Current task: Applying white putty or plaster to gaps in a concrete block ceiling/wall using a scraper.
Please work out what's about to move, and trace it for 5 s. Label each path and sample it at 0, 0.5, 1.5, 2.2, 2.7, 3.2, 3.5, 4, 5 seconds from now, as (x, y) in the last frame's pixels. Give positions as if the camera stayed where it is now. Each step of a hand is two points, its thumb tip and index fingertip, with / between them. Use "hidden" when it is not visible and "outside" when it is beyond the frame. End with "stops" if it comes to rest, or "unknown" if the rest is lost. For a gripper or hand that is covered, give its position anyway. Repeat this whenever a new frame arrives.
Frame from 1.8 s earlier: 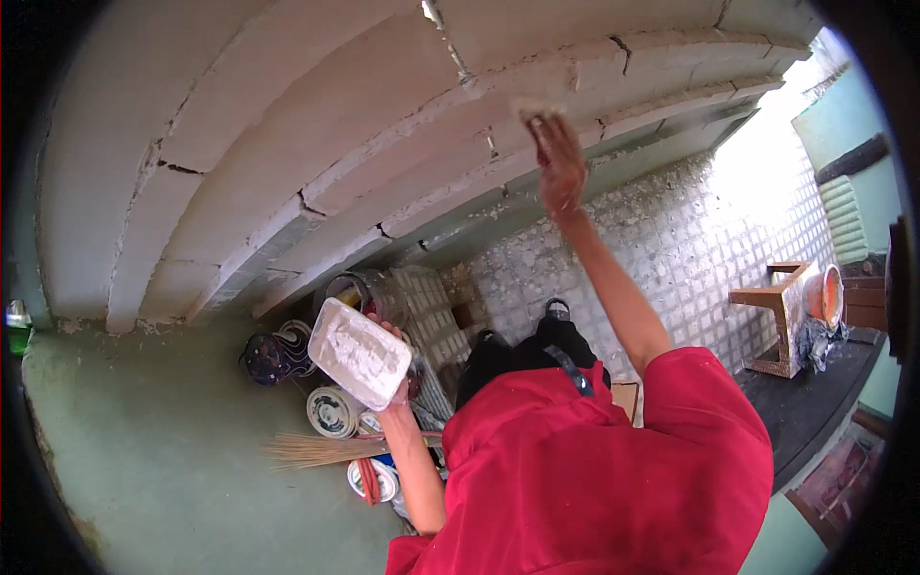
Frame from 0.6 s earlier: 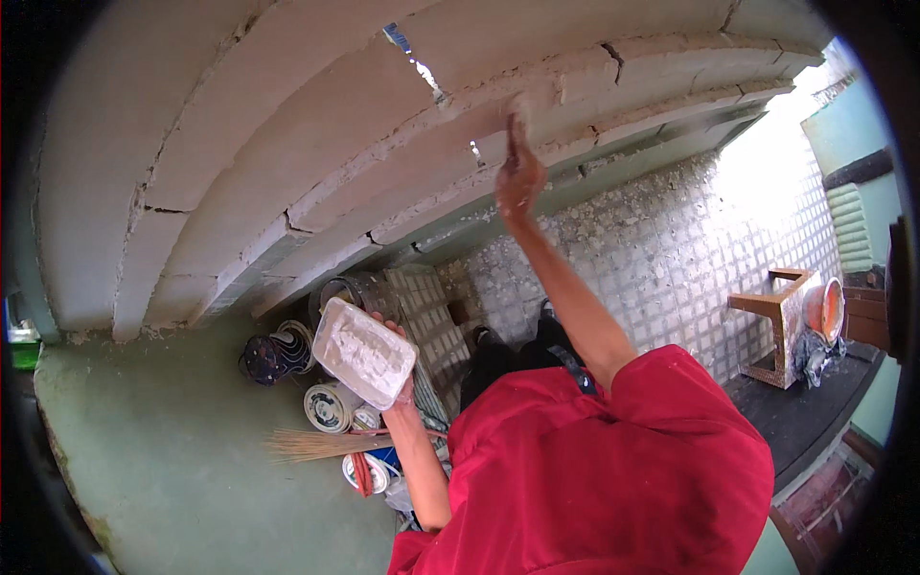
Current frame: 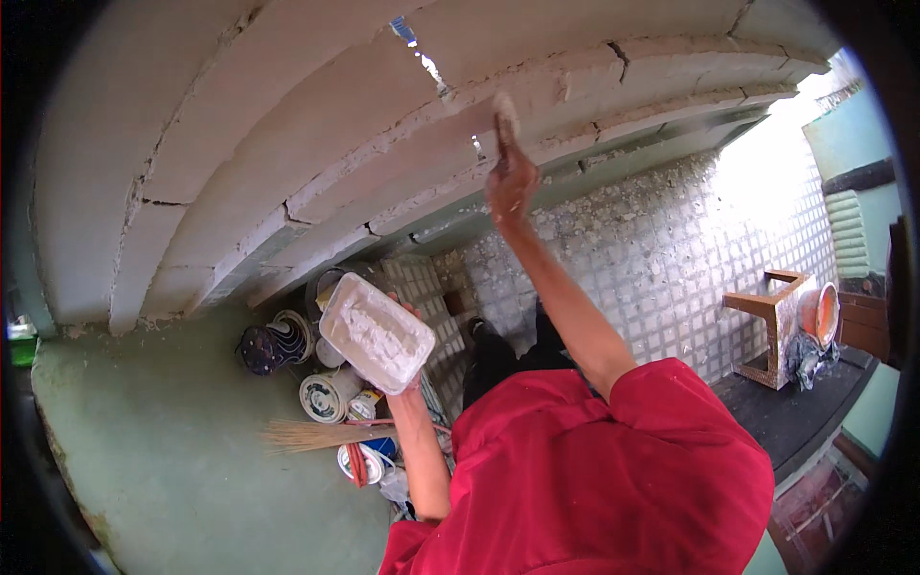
rectangular plastic putty container: (377, 333) (350, 380) (476, 323) (658, 239) (654, 214) (672, 216) (652, 211) (635, 199) (642, 186)
red putty scraper: (505, 122) (348, 243) (480, 317) (681, 226) (705, 200) (710, 194) (690, 191) (678, 183) (685, 163)
left hand: (354, 337)/(368, 301) (323, 394)/(334, 363) (422, 310)/(471, 277) (685, 253)/(658, 193) (609, 198)/(657, 168) (694, 220)/(677, 169) (606, 188)/(642, 164) (581, 184)/(623, 159) (594, 167)/(640, 144)
right hand: (506, 163)/(506, 118) (359, 264)/(347, 238) (486, 320)/(489, 303) (692, 221)/(677, 211) (714, 205)/(701, 191) (721, 202)/(710, 188) (703, 203)/(694, 190) (694, 199)/(690, 186) (696, 181)/(695, 171)

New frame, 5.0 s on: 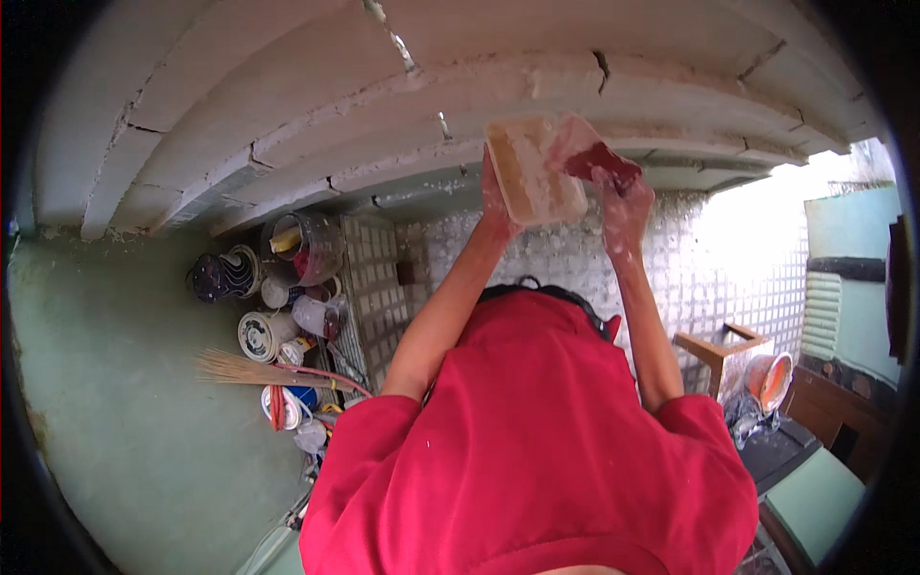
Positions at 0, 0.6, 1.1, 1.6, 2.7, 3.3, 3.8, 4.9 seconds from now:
rectangular plastic putty container: (535, 171) (548, 154) (537, 161) (505, 186) (483, 212) (496, 212) (488, 214) (533, 235)
red putty scraper: (589, 155) (625, 112) (565, 92) (589, 84) (615, 75) (633, 82) (637, 80) (616, 92)
left hand: (484, 145)/(542, 129) (505, 137)/(540, 125) (507, 151)/(528, 142) (483, 176)/(502, 168) (454, 203)/(485, 182) (468, 200)/(499, 183) (463, 203)/(493, 186) (513, 218)/(540, 199)
right hand: (598, 176)/(602, 167) (625, 126)/(624, 113) (565, 105)/(560, 94) (583, 104)/(588, 93) (614, 76)/(615, 74) (630, 83)/(629, 81) (629, 95)/(626, 84) (619, 119)/(624, 94)

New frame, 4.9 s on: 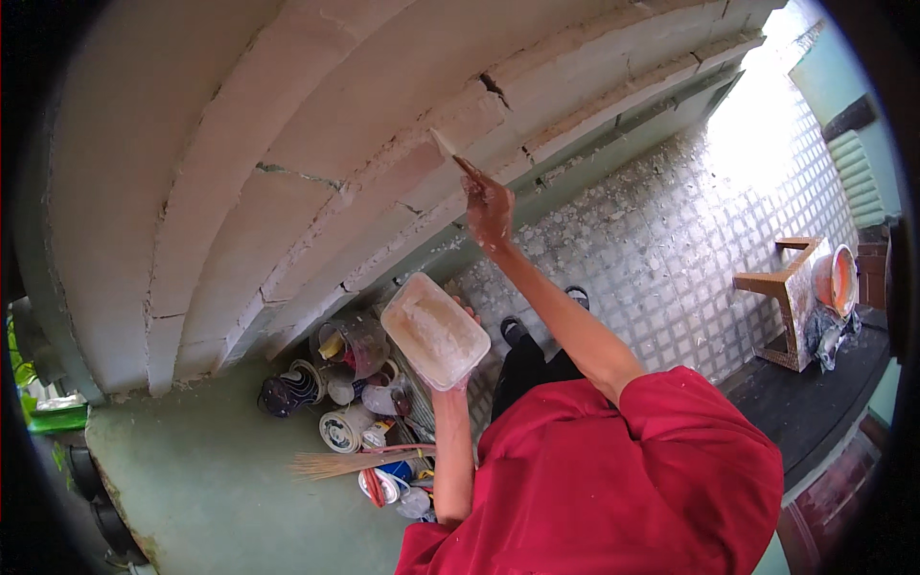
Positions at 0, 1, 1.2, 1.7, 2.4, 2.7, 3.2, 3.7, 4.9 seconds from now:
rectangular plastic putty container: (436, 332) (415, 377) (428, 378) (473, 362) (553, 331) (551, 340) (552, 344) (559, 333) (572, 332)
red putty scraper: (457, 158) (509, 195) (560, 125) (560, 84) (593, 88) (625, 103) (636, 112) (626, 116) (644, 86)
left hand: (411, 328)/(434, 298) (389, 375)/(409, 344) (399, 383)/(419, 349) unknown
right hand: (475, 181)/(465, 155) (506, 205)/(499, 195) (563, 144)/(558, 123) (567, 115)/(560, 83) (610, 117)/(603, 84) (636, 122)/(625, 99) (648, 127)/(636, 106) (640, 132)/(626, 113) (657, 99)/(641, 81)

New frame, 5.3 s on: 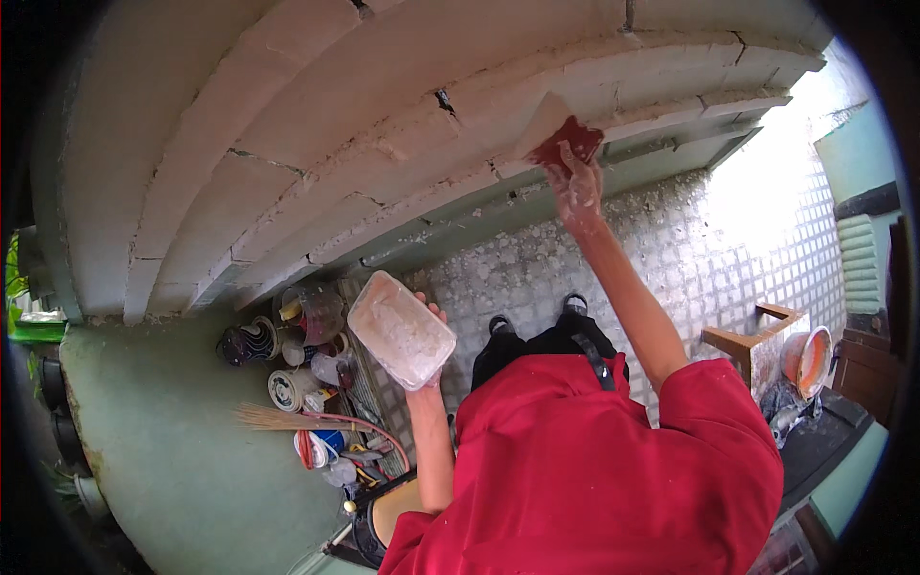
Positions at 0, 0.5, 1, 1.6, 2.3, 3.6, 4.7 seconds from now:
rectangular plastic putty container: (401, 331) (375, 303) (355, 282) (370, 318) (345, 333) (352, 314) (422, 260)
red putty scraper: (559, 137) (491, 118) (473, 89) (497, 113) (471, 115) (444, 116) (581, 64)
left hand: (374, 331)/(397, 296) (346, 304)/(370, 268) (330, 284)/(352, 251) (341, 316)/(363, 279) (319, 334)/(339, 299) (327, 312)/(347, 278) (398, 257)/(415, 228)
right hand: (565, 147)/(564, 134) (487, 121)/(489, 120) (465, 87)/(465, 90) (494, 112)/(491, 113) (458, 132)/(458, 137) (461, 155)/(448, 115) (575, 77)/(574, 57)

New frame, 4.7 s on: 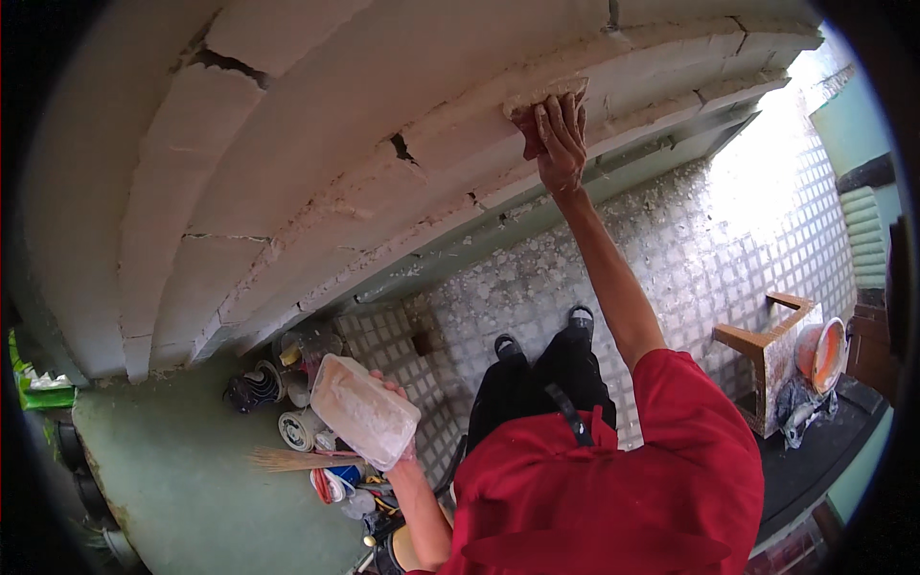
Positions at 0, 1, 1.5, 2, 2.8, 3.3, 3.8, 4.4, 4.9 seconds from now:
rectangular plastic putty container: (365, 413) (341, 458) (309, 484) (315, 481) (322, 473) (352, 456) (372, 459) (408, 464) (392, 482)
red putty scraper: (546, 112) (526, 131) (583, 143) (611, 113) (561, 135) (664, 112) (601, 102) (664, 98) (685, 107)
left hand: (339, 415)/(354, 375) (315, 461)/(330, 417) (287, 485)/(294, 445) (291, 481)/(297, 444) (298, 474)/(306, 434) (320, 459)/(335, 410) (333, 461)/(353, 410) (378, 465)/(397, 410) (363, 482)/(386, 431)
right hand: (539, 131)/(534, 105) (550, 185)/(531, 134) (596, 178)/(595, 152) (638, 96)/(623, 71) (575, 126)/(562, 94) (674, 125)/(684, 106) (590, 142)/(594, 92) (663, 131)/(663, 92) (692, 137)/(692, 108)

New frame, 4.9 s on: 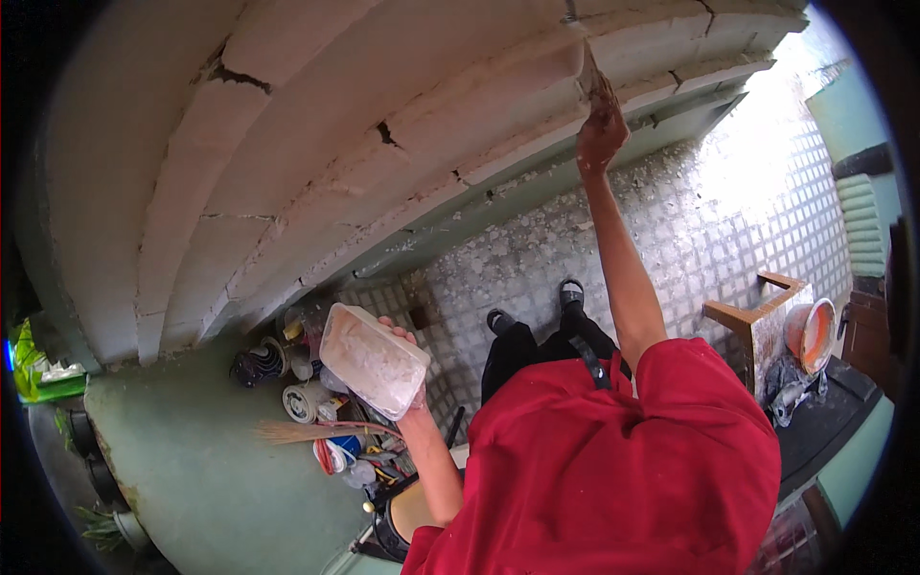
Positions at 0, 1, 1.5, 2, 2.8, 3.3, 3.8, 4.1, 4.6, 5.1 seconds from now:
rectangular plastic putty container: (374, 361) (330, 375) (495, 296) (532, 294) (596, 318) (610, 309) (639, 349) (616, 347) (523, 364) (513, 363)
red putty scraper: (591, 81) (521, 139) (596, 73) (625, 78) (711, 46) (704, 40) (740, 87) (736, 59) (622, 72) (696, 45)
left hand: (352, 360)/(371, 321) (310, 374)/(323, 342) (478, 298)/(486, 268) (516, 295)/(519, 266) (573, 317)/(577, 267) (589, 313)/(589, 258) (621, 356)/(623, 295) (593, 354)/(597, 294) (495, 366)/(504, 313) (486, 365)/(498, 310)
right hand: (598, 103)/(598, 81) (529, 160)/(523, 138) (599, 84)/(585, 75) (626, 104)/(622, 92) (712, 49)/(702, 52) (699, 33)/(691, 35) (739, 98)/(733, 100) (729, 69)/(732, 53) (634, 109)/(622, 68) (700, 70)/(699, 48)

